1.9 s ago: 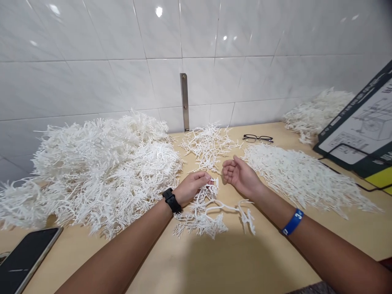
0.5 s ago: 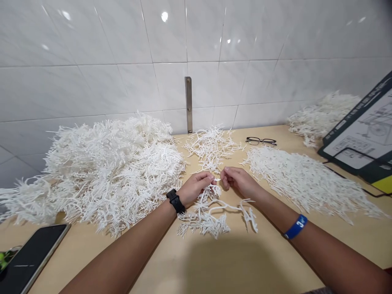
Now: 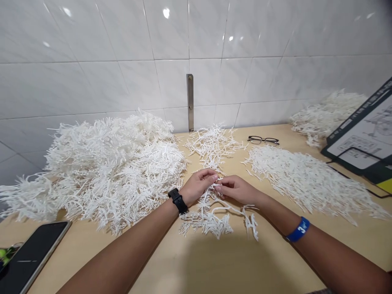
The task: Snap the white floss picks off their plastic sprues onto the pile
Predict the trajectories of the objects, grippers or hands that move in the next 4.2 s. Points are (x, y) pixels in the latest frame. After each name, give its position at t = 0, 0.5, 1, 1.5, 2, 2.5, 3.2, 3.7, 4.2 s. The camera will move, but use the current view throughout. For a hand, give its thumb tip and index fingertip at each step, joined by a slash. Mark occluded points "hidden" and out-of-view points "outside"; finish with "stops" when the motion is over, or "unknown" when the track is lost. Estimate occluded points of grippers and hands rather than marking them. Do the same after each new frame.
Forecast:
white branched plastic sprue with floss picks: (214, 212) (217, 210) (217, 212) (215, 216) (216, 214) (217, 216) (218, 214) (224, 209) (225, 214)
left hand: (220, 177)/(218, 179) (222, 179)/(216, 183) (221, 183)/(218, 188) (219, 183)/(215, 186) (220, 181)/(215, 183) (221, 186)/(219, 190) (218, 175)/(216, 182) (219, 179)/(218, 177) (223, 183)/(218, 184)
right hand: (215, 188)/(220, 196) (218, 179)/(221, 190) (219, 184)/(224, 197) (227, 175)/(229, 188) (233, 163)/(224, 175) (228, 171)/(232, 184) (214, 186)/(223, 197) (220, 175)/(224, 189) (216, 180)/(223, 190)

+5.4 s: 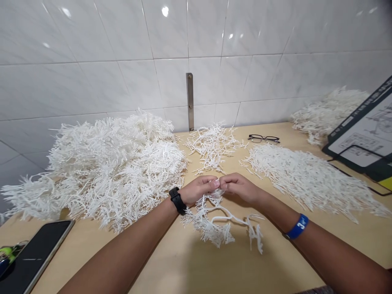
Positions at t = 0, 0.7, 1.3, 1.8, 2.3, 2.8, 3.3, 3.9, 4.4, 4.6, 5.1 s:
white branched plastic sprue with floss picks: (217, 218) (214, 211) (215, 211) (217, 213) (220, 217) (222, 218) (222, 216) (219, 212) (219, 208) (219, 211) (216, 220)
small bunch of white floss picks: hidden (247, 167) (252, 153) hidden hidden hidden hidden hidden hidden hidden hidden
left hand: (221, 181)/(216, 190) (217, 174)/(213, 185) (218, 175)/(212, 185) (222, 178)/(215, 187) (218, 176)/(213, 187) (219, 174)/(211, 186) (220, 174)/(215, 186) (215, 171)/(210, 183) (214, 169)/(210, 176) (213, 170)/(211, 175) (219, 175)/(216, 178)
right hand: (221, 186)/(228, 193) (250, 158)/(242, 152) (257, 152)/(250, 154) (216, 183)/(224, 191) (207, 199)/(226, 196) (211, 187)/(222, 200) (219, 177)/(224, 191) (256, 153)/(260, 161) unknown

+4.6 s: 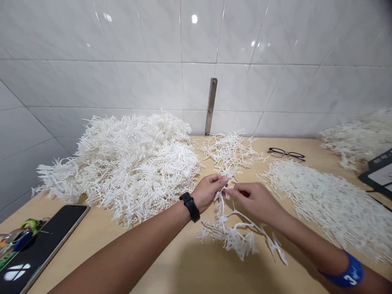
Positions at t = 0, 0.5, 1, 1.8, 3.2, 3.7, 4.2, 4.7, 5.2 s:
white branched plastic sprue with floss picks: (232, 226) (228, 236) (228, 235) (232, 217) (230, 213) (228, 209) (227, 210) (229, 208) (228, 215)
left hand: (231, 180)/(226, 185) (237, 187)/(231, 189) (234, 180)/(234, 188) (233, 181)/(226, 184) (233, 184)/(230, 184) (228, 184)/(227, 186) (227, 187)/(229, 187) (237, 193)/(232, 186) (232, 183)/(229, 184)
right hand: (228, 190)/(242, 203) (223, 201)/(232, 211) (224, 202)/(232, 210) (236, 184)/(232, 185) (244, 181)/(236, 178) (232, 189)/(229, 186) (227, 193)/(226, 198) (231, 190)/(230, 197) (229, 194)/(241, 206)

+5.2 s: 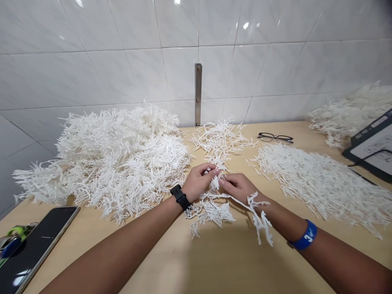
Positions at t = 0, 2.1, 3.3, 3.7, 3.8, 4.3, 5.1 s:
white branched plastic sprue with floss picks: (218, 201) (218, 210) (218, 210) (215, 211) (214, 210) (214, 207) (216, 210)
left hand: (220, 171)/(218, 172) (226, 187)/(223, 192) (223, 179)/(222, 182) (224, 181)/(221, 184) (223, 179)/(220, 182) (222, 173)/(218, 176) (222, 180)/(222, 182)
right hand: (219, 181)/(230, 191) (226, 185)/(234, 190) (219, 181)/(228, 190) (220, 187)/(233, 194) (221, 187)/(234, 193) (236, 168)/(237, 171) (218, 186)/(227, 191)

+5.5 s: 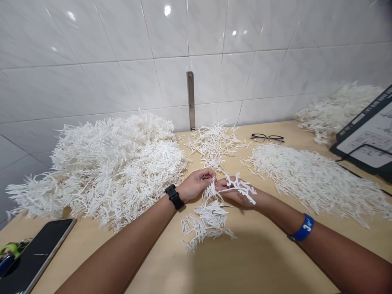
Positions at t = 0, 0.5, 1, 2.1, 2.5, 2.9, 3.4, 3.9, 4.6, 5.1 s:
white branched plastic sprue with floss picks: (211, 211) (212, 211) (213, 212) (206, 211) (206, 209) (202, 209) (200, 208) (203, 204) (207, 211) (208, 211)
left hand: (218, 179)/(215, 182) (218, 178)/(215, 179) (219, 179)/(216, 180) (217, 179)/(214, 184) (221, 177)/(214, 188) (220, 179)/(212, 188) (218, 182)/(210, 189) (216, 173)/(209, 179) (222, 176)/(215, 186) (223, 177)/(214, 184)
right hand: (216, 193)/(228, 196) (224, 171)/(228, 178) (214, 188)/(217, 187) (214, 184)/(219, 194) (215, 187)/(226, 196) (218, 187)/(230, 195) (220, 189)/(233, 196) (227, 170)/(229, 177) (212, 181)/(223, 193) (212, 186)/(217, 198)

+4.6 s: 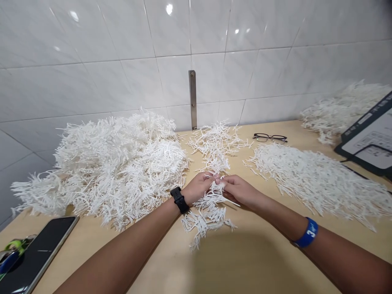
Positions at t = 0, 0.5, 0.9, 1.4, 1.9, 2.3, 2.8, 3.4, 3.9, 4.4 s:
white branched plastic sprue with floss picks: (209, 211) (210, 211) (209, 212) (198, 208) (208, 208) (212, 210) (212, 214) (202, 216) (214, 212) (212, 210)
left hand: (225, 176)/(217, 186) (225, 177)/(217, 184) (224, 182)/(216, 190) (221, 182)/(214, 189) (220, 173)/(215, 183) (226, 178)/(222, 185) (223, 179)/(217, 189) (220, 182)/(216, 188) (222, 176)/(221, 185) (222, 174)/(220, 185)
right hand: (214, 181)/(225, 193) (214, 186)/(219, 198) (217, 190)/(226, 201) (223, 183)/(237, 195) (226, 179)/(225, 179) (221, 172)/(230, 193) (217, 188)/(231, 197) (222, 190)/(235, 201) (221, 184)/(229, 194) (216, 184)/(224, 196)

